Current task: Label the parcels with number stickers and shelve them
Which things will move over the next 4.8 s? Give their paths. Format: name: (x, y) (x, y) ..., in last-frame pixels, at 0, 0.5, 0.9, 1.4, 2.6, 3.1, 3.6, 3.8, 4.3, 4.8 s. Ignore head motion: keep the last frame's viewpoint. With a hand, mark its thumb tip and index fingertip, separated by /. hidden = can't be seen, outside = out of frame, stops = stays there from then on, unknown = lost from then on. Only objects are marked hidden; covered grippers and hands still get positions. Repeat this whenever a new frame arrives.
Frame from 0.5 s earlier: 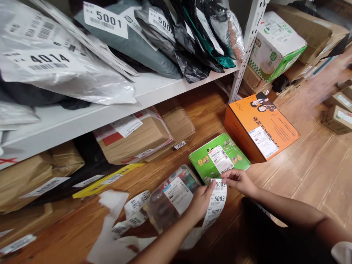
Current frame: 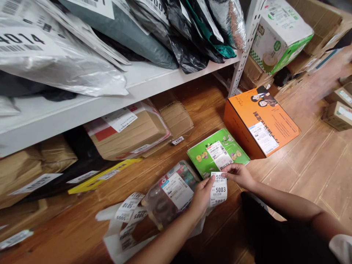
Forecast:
strip of number stickers: (217, 197) (221, 204) (223, 201) (208, 209) hidden hidden (183, 205) (192, 225) (178, 227) (193, 246)
white number sticker 5002: (219, 177) (220, 182) (232, 152) (254, 168) hidden hidden hidden hidden hidden hidden
white number sticker 5003: (219, 191) (222, 195) (231, 200) (208, 207) hidden hidden hidden (192, 222) (168, 219) (189, 238)
left hand: (218, 176)/(220, 179) (223, 181)/(220, 188) (218, 190)/(217, 192) (195, 195)/(197, 199) unknown
right hand: (221, 177)/(221, 174) (222, 177)/(224, 179) (234, 149)/(236, 150) (253, 166)/(253, 168) (260, 161)/(256, 165) (230, 195)/(230, 193) (222, 191)/(214, 187) (187, 217)/(181, 197) (162, 221)/(178, 213) (185, 240)/(194, 227)

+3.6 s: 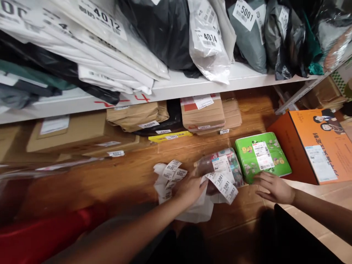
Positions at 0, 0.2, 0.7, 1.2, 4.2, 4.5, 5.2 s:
strip of number stickers: (216, 186) (224, 207) (218, 201) (219, 225) (186, 199) stops
clear plastic pack of goods: (219, 169) (219, 169) (219, 169) (219, 169) (210, 168) stops
white number sticker 5003: hidden (228, 203) (215, 189) (220, 215) (227, 193) (227, 190) (229, 193)
left hand: (208, 183)/(206, 185) (213, 199)/(222, 201) (212, 189)/(216, 181) (219, 210)/(218, 214) unknown
right hand: (257, 191)/(251, 183) (229, 196)/(224, 177) (217, 188)/(221, 189) (219, 214)/(223, 209) (226, 194)/(227, 190) (228, 189)/(228, 188) (227, 192)/(227, 190)

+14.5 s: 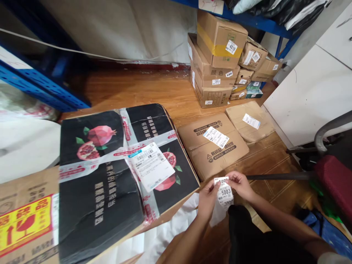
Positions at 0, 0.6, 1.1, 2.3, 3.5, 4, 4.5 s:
strip of number stickers: (223, 198) (214, 221) outside outside outside outside outside
left hand: (222, 182)/(224, 183) (218, 213)/(216, 216) outside/(167, 262) outside outside outside outside
right hand: (225, 181)/(226, 180) (224, 173)/(227, 172) outside/(171, 259) (183, 214)/(197, 215) outside/(106, 262) outside outside

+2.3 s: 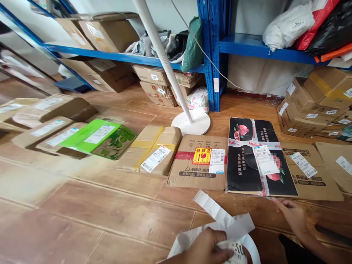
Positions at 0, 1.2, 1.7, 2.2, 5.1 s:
strip of number stickers: (234, 248) (197, 241) (182, 231) (183, 213) hidden
left hand: (231, 255)/(224, 262) (197, 227)/(192, 230) (182, 213)/(184, 219) (185, 196)/(183, 205) unknown
right hand: (271, 200)/(276, 211) (210, 193)/(212, 195) (199, 205)/(201, 202) (185, 189)/(192, 190) unknown

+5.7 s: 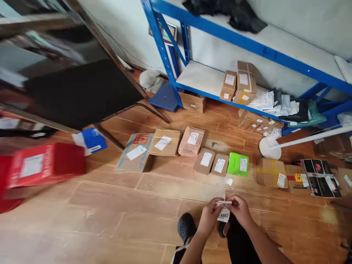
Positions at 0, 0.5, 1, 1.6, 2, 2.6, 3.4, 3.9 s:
strip of number stickers: (223, 213) (227, 201) (219, 204) (220, 196) (215, 194) (209, 205) (230, 192) (230, 195)
left hand: (226, 203)/(223, 210) (224, 193)/(223, 193) (219, 201)/(216, 203) (220, 185)/(219, 188) (217, 184)/(213, 187) (208, 202)/(205, 203) (233, 181)/(231, 183) (236, 177)/(234, 179)
right hand: (226, 204)/(228, 204) (230, 183)/(231, 185) (236, 176)/(238, 177) (220, 186)/(220, 186) (216, 182)/(217, 183) (223, 177)/(225, 180) (235, 177)/(234, 178) (234, 179)/(234, 181)

